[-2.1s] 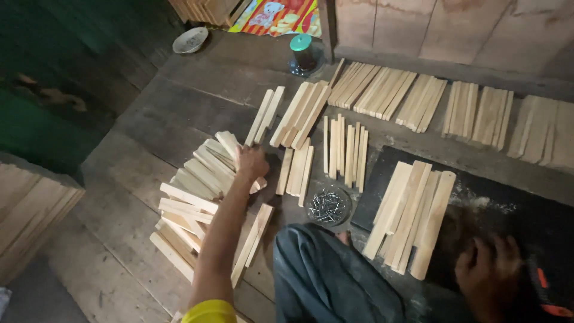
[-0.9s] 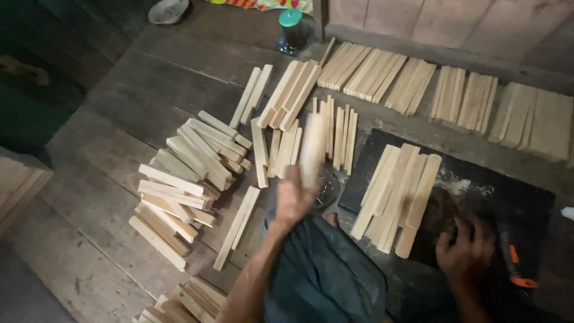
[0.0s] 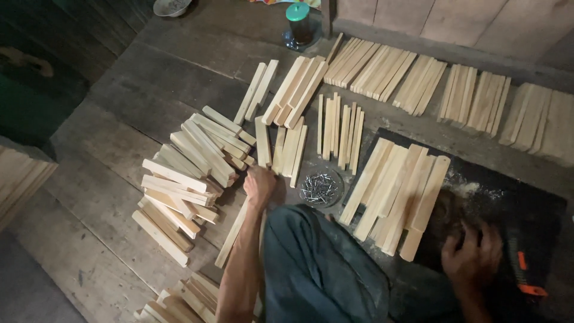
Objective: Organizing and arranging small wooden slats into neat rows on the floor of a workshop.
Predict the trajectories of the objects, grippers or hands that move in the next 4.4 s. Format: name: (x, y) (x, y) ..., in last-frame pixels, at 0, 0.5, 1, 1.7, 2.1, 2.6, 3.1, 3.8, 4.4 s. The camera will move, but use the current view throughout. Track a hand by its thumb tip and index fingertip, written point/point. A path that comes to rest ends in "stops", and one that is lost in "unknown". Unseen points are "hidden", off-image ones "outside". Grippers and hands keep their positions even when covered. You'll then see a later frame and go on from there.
pale wooden slat: (263, 146) (259, 91) (269, 95) (269, 95) (269, 95) (269, 95) (269, 95) (269, 95) hidden
pale notched wooden slat: hidden hidden (216, 128) (205, 132) (234, 123) (273, 90) (255, 93) stops
pale wooden slat: hidden hidden hidden (223, 124) (223, 124) (223, 124) (226, 123) (232, 101) (268, 95)
left hand: (266, 172)/(262, 175) (254, 134)/(248, 131) (254, 162)/(229, 136) (197, 143)/(196, 148) (216, 167)/(215, 158) (253, 126)/(254, 124) (252, 135)/(245, 132) (257, 143)/(259, 135) (234, 150)/(209, 145)

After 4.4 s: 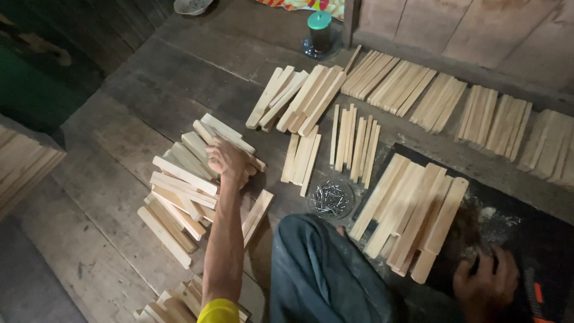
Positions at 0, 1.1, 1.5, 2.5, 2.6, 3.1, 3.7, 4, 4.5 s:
thick notched wooden slat: (218, 145) (300, 150) (361, 174) (312, 104) (312, 97) (326, 119) stops
pale notched wooden slat: hidden hidden hidden hidden (227, 132) (227, 132) (225, 132) (221, 136) (247, 132)
left hand: (243, 152)/(219, 147) (297, 172)/(291, 147) (341, 174)/(372, 172) (307, 126)/(303, 106) (304, 114)/(304, 97) (263, 136)/(255, 129) (252, 148)/(249, 151) (248, 151)/(245, 155) (228, 139)/(235, 144)

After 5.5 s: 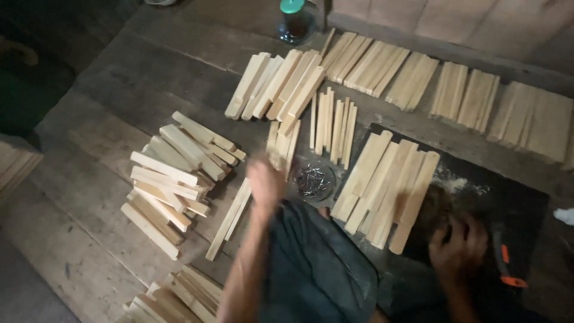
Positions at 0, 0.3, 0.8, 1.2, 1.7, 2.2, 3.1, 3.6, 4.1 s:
long notched wooden slat: (204, 131) (198, 138) (235, 115) (281, 105) stops
thick pale wooden slat: hidden hidden hidden (185, 151) (187, 148) (194, 140) (236, 135) (267, 93) (267, 93)
left hand: (279, 159)/(270, 161) (242, 156)/(211, 144) (245, 156)/(246, 151) (273, 153)/(270, 145) (230, 157)/(194, 143) (193, 150)/(198, 148) (253, 161)/(235, 148) (239, 135)/(236, 133) (240, 158)/(237, 158)

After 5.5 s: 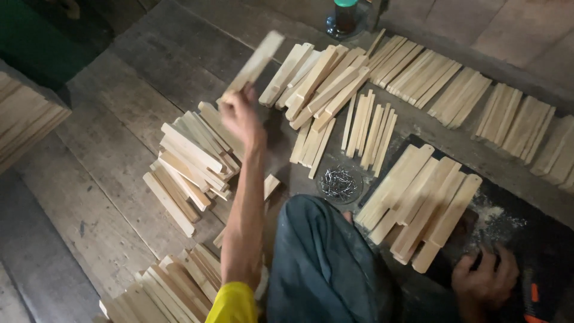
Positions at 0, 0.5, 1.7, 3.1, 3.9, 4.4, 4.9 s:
flat pale wooden slat: (255, 66) (284, 77) stops
pale notched wooden slat: hidden (234, 117) (256, 138) (259, 132) (285, 131) (279, 204) (275, 221)
left hand: (235, 93)/(244, 96) (259, 141)/(250, 136) (277, 169)/(277, 165) (259, 154)/(263, 142) (269, 173)/(281, 157) (258, 245)/(261, 230) (278, 234)/(243, 210)

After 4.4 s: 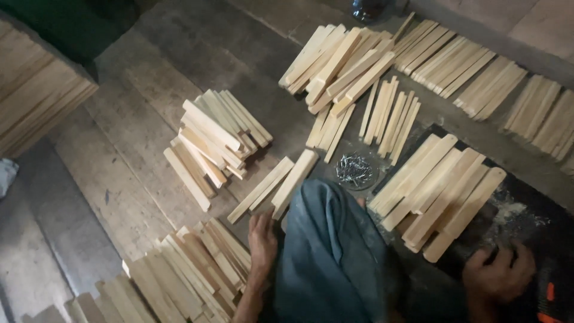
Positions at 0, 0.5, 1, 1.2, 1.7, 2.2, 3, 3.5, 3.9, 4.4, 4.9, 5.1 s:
pale notched wooden slat: (294, 183) (290, 198) (286, 203) stops
pale notched wooden slat: (213, 125) (213, 125) (213, 125) (209, 130) (256, 125) (325, 69) stops
pale wooden slat: hidden hidden hidden hidden hidden (221, 116) (305, 51) (314, 58) stops
thick pale wooden slat: hidden hidden hidden hidden hidden hidden hidden (229, 120) (229, 120) (227, 114) (275, 142) (284, 169)
thin notched wooden slat: (261, 189) (260, 195) (274, 193) (274, 193) (274, 193) (274, 193) (274, 193) (274, 193) (274, 193) (274, 193) (274, 193) hidden
left hand: (271, 221)/(274, 208) (291, 213)/(258, 187) (245, 143)/(222, 154) (231, 146)/(231, 151) (266, 177)/(263, 161) (289, 103)/(271, 88) (294, 84)/(289, 76) (253, 132)/(240, 127) (249, 131)/(229, 122) (245, 132)/(237, 134) (264, 158)/(272, 153) (270, 178)/(278, 174)

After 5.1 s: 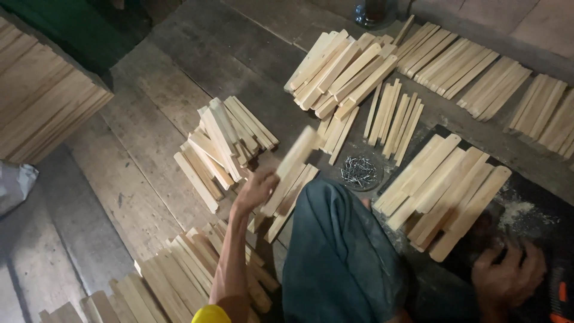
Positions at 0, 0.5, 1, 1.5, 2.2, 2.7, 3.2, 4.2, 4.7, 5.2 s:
thick pale wooden slat: (290, 169) (295, 194) stops
wide pale wooden slat: hidden (222, 129) (222, 129) (222, 129) (222, 129) (235, 125) (260, 123) (281, 172) stops
long pale wooden slat: hidden hidden hidden hidden hidden (214, 138) (214, 138) (301, 65) (329, 67) (329, 67)
left hand: (276, 178)/(284, 174) (241, 165)/(220, 167) (243, 168)/(232, 171) (245, 167)/(236, 172) (238, 181)/(239, 183) (251, 155)/(256, 161) (265, 167)/(269, 165) (287, 102)/(282, 108) (262, 135)/(247, 138) (249, 149)/(238, 158)

